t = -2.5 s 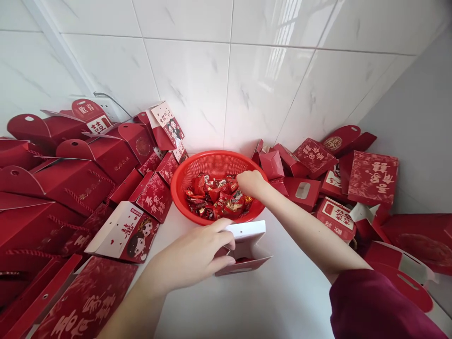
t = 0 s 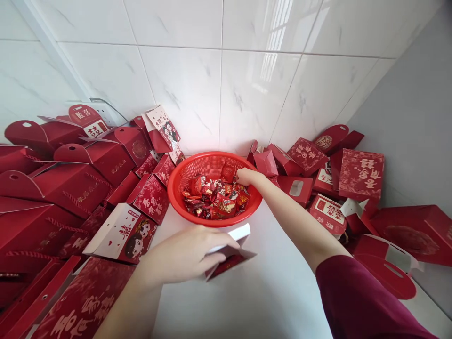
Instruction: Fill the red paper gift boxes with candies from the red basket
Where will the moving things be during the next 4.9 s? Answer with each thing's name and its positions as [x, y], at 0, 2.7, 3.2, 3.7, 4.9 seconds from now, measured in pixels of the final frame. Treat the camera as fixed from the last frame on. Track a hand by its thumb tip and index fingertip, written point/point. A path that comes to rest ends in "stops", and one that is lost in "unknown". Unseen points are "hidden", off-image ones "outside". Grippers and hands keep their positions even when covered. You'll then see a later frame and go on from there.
plain red gift box with window: [230, 254] [248, 292] [241, 266] [238, 248] [239, 249]
left hand: [223, 257]/[242, 253] [236, 311]/[262, 284] [230, 255]/[258, 254] [216, 275]/[232, 267] [232, 245]/[235, 235]

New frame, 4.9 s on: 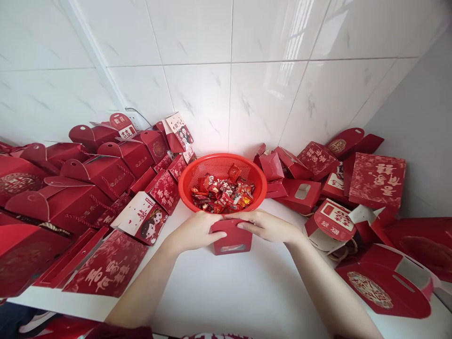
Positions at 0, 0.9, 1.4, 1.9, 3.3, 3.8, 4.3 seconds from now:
plain red gift box with window: [232, 235] [212, 254] [141, 146] [161, 142] hidden [164, 142] hidden
left hand: [226, 233]/[231, 226] [192, 235]/[195, 240] [108, 130]/[108, 157] [146, 129]/[147, 141] unknown
right hand: [239, 225]/[223, 215] [234, 237]/[222, 241] [225, 243]/[215, 240] [225, 241]/[216, 239] stops

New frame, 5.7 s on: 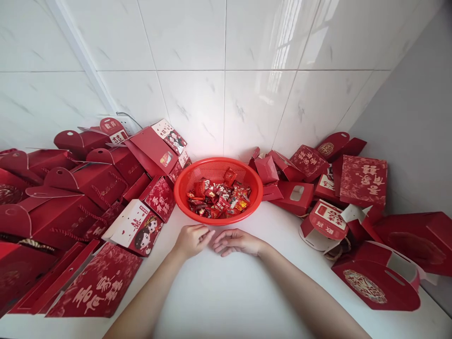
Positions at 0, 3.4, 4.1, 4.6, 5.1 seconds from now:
plain red gift box with window: [153, 151] [165, 144] [217, 250] stops
left hand: [210, 233]/[206, 242] [152, 133]/[151, 136] [193, 246]/[196, 249] [202, 242]/[206, 241] [183, 201]/[174, 196]
right hand: [224, 244]/[215, 243] [224, 245]/[216, 245] [251, 244]/[247, 251] [232, 233]/[228, 226] [229, 233]/[223, 230]

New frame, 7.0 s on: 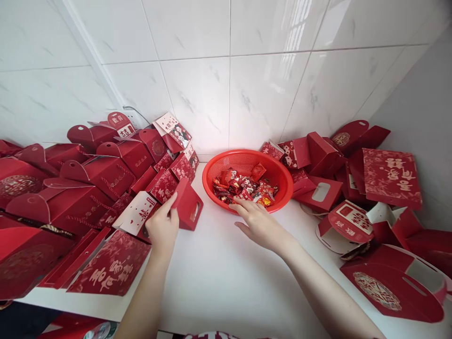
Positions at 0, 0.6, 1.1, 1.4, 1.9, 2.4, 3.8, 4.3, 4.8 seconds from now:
plain red gift box with window: [188, 204] [202, 156] [202, 148] stops
small white and red gift box with cartoon couple: [173, 132] [173, 132] [173, 132] [173, 132] [174, 131] [169, 109] [192, 170] [195, 168] [191, 169]
left hand: [172, 207]/[175, 196] [198, 166]/[201, 155] [202, 157]/[205, 151] [203, 157]/[207, 148] [170, 127]/[157, 115] [148, 105]/[143, 95] [194, 168]/[194, 160] [198, 167]/[195, 158] [209, 179]/[212, 171]
right hand: [239, 222]/[231, 207] [237, 221]/[232, 202] [236, 219]/[230, 202] [236, 219]/[230, 202] [236, 218]/[230, 202] [235, 220]/[230, 202] [237, 218]/[231, 202] [232, 211]/[231, 204] [237, 208]/[231, 202]

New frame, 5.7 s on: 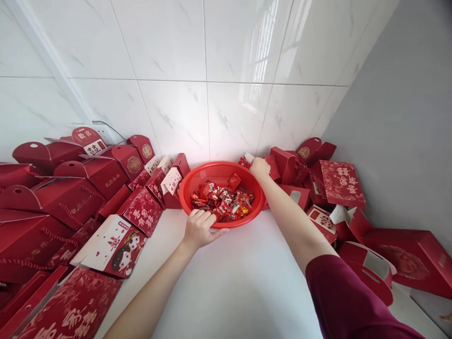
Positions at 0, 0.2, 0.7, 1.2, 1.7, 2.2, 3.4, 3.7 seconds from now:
small red floral gift box: [269, 167] [253, 162] [264, 131] [231, 257] [230, 251] [226, 257] [224, 257] [224, 261]
left hand: [225, 226]/[212, 226] [225, 227]/[212, 226] [225, 224]/[214, 222] [198, 225]/[202, 215] [216, 251]/[220, 252] [213, 257]/[217, 247] [213, 238]/[211, 240] [222, 236]/[227, 239]
right hand: [249, 164]/[252, 162] [258, 156]/[256, 155] [302, 134]/[299, 132] [247, 249]/[241, 252] [239, 263]/[230, 242] [233, 251]/[231, 256] [235, 229]/[239, 239] [239, 234]/[243, 243]

